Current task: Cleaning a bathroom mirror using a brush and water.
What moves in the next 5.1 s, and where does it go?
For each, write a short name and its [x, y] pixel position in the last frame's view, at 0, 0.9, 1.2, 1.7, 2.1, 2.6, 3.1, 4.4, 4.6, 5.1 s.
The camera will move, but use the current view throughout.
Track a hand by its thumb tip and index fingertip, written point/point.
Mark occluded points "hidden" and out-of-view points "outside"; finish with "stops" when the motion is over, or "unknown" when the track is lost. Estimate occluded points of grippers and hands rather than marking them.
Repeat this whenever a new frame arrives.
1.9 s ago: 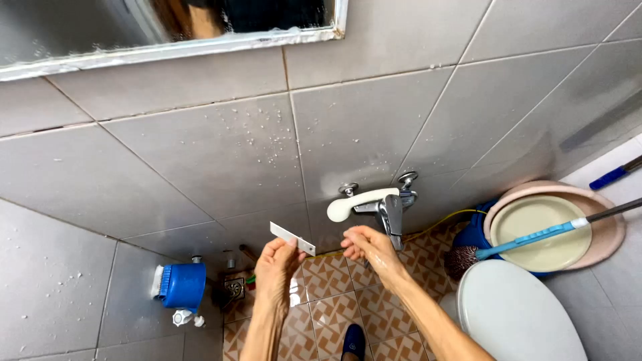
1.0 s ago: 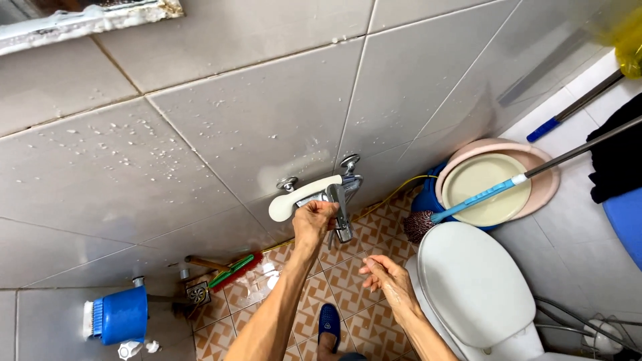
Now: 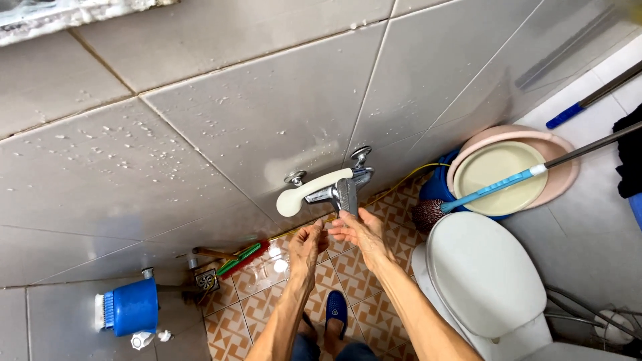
white handheld shower head: [308, 191] [308, 191] [308, 191] [308, 191] [308, 191] [308, 191] [308, 191] [311, 194] [312, 194] [323, 186]
chrome faucet lever: [347, 198] [358, 200] [358, 201] [360, 204] [360, 204] [360, 204] [360, 204] [354, 201] [353, 204] [354, 209]
left hand: [318, 221]/[322, 230] [304, 206]/[308, 210] [305, 204]/[309, 203] [305, 205]/[313, 205] [296, 208]/[311, 206] [304, 208]/[310, 207] [275, 209]/[292, 206] [285, 204]/[295, 204] [283, 203]/[294, 203] [298, 191]/[305, 188]
right hand: [343, 212]/[342, 214] [360, 206]/[353, 212] [363, 206]/[355, 210] [355, 245]/[347, 250] [318, 211]/[312, 209] [305, 221]/[302, 217] [313, 214]/[310, 217] [353, 213]/[349, 217] [354, 218]/[350, 221] [383, 229]/[379, 226]

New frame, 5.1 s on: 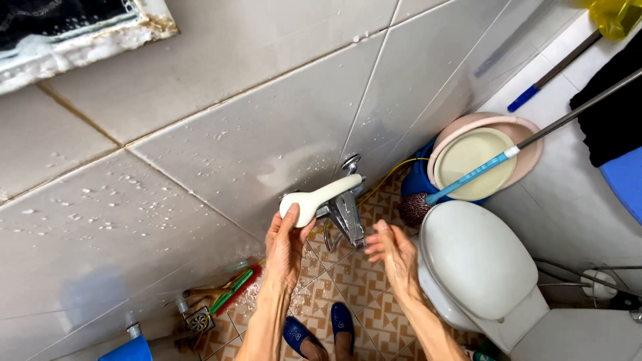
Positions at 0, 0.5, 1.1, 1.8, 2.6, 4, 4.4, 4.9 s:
white handheld shower head: [315, 199] [383, 223] [407, 247] [393, 264] [379, 281] [343, 253] outside hidden
chrome faucet lever: [348, 216] [351, 216] [354, 216] [356, 216] [364, 247] stops
left hand: [291, 208]/[295, 203] [345, 209]/[356, 204] [346, 226]/[352, 229] [342, 216]/[346, 221] [335, 234]/[337, 247] [318, 219]/[323, 204] [191, 197]/[194, 146] outside
right hand: [381, 231]/[374, 228] [384, 261]/[392, 254] [406, 282]/[406, 280] [400, 303]/[402, 299] [379, 325]/[379, 316] [350, 314]/[353, 304] unknown

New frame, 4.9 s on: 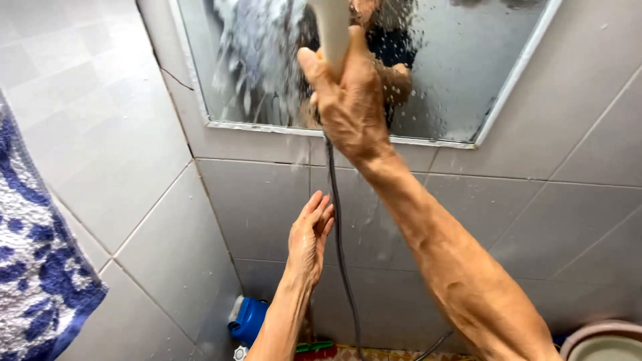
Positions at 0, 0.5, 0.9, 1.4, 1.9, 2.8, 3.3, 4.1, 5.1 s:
white handheld shower head: [332, 25] [477, 21] [452, 126] [254, 96] [477, 26] [431, 332] [483, 286] [440, 284] [443, 281]
chrome faucet lever: [477, 296] [477, 296] [477, 296] [477, 296] [477, 296] [477, 296] [473, 307] [489, 303] [489, 303]
left hand: [314, 207]/[318, 194] [332, 203]/[331, 190] [324, 213]/[327, 204] [257, 192]/[259, 181] [322, 195]/[329, 188] [433, 301]/[442, 301] [477, 314]/[475, 325] outside outside
right hand: [308, 54]/[321, 49] [442, 28]/[458, 21] [418, 153]/[429, 151] [250, 139]/[265, 130] [446, 16]/[454, 19] [440, 347]/[448, 345] [510, 297]/[509, 285] [444, 283]/[439, 268] [420, 335]/[430, 320]

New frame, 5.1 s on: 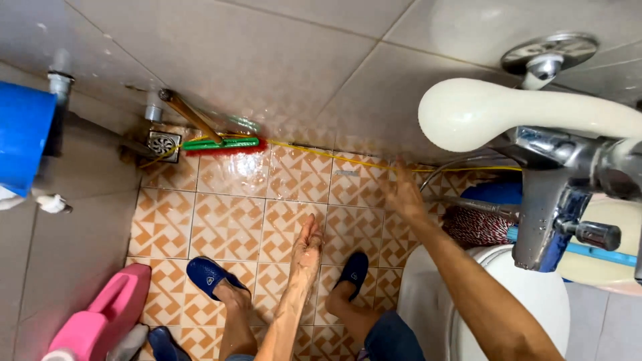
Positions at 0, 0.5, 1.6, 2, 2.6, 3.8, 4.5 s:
flat metal scraper blade: [347, 172] hidden [338, 165] [334, 183] [314, 192] [285, 224] hidden
left hand: [318, 235]/[314, 218] [329, 221]/[319, 202] [311, 208]/[305, 199] [317, 206]/[309, 197] [305, 211]/[303, 203] [286, 252]/[288, 244] unknown
right hand: [380, 180]/[400, 157] [372, 182]/[382, 154] [350, 169]/[347, 161] [337, 178]/[338, 175] [324, 192]/[319, 181] [298, 226]/[294, 229] unknown

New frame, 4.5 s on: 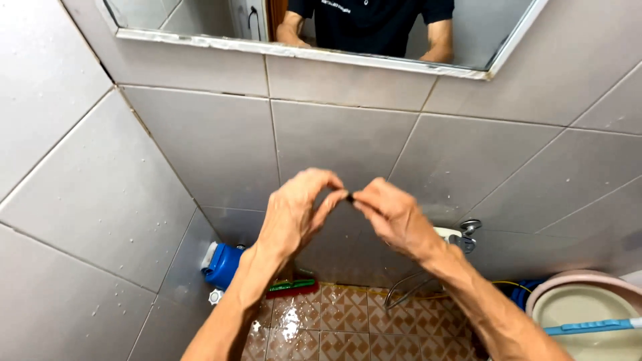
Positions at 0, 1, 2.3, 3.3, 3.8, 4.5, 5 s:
flat metal scraper blade: [349, 198] outside hidden outside outside outside outside
left hand: [342, 194]/[336, 183] [346, 56]/outside [265, 58]/[184, 0] [285, 66]/[172, 12] [267, 67]/[175, 6] [260, 84]/[188, 9] [253, 89]/[194, 18]
right hand: [357, 207]/[356, 200] outside outside outside outside outside outside

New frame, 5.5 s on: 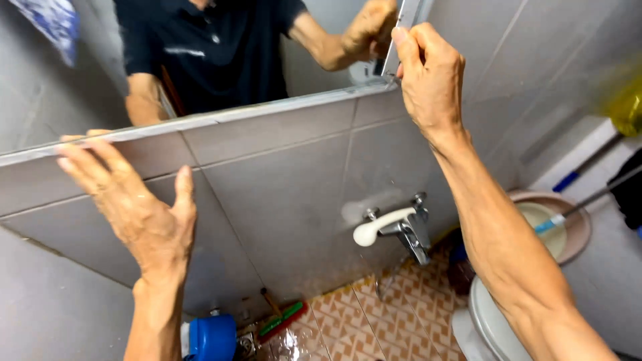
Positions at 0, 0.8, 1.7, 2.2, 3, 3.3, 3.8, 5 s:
flat metal scraper blade: [398, 40] [419, 233] [535, 354] hidden hidden hidden hidden hidden
left hand: [192, 175]/[98, 143] [433, 257]/[415, 244] outside outside outside [498, 358]/[492, 356] [334, 346]/[345, 350] [186, 333]/[190, 342]
right hand: [405, 37]/[410, 65] [418, 231]/[426, 239] outside outside outside outside [350, 351]/[346, 354] [263, 354]/[262, 353]

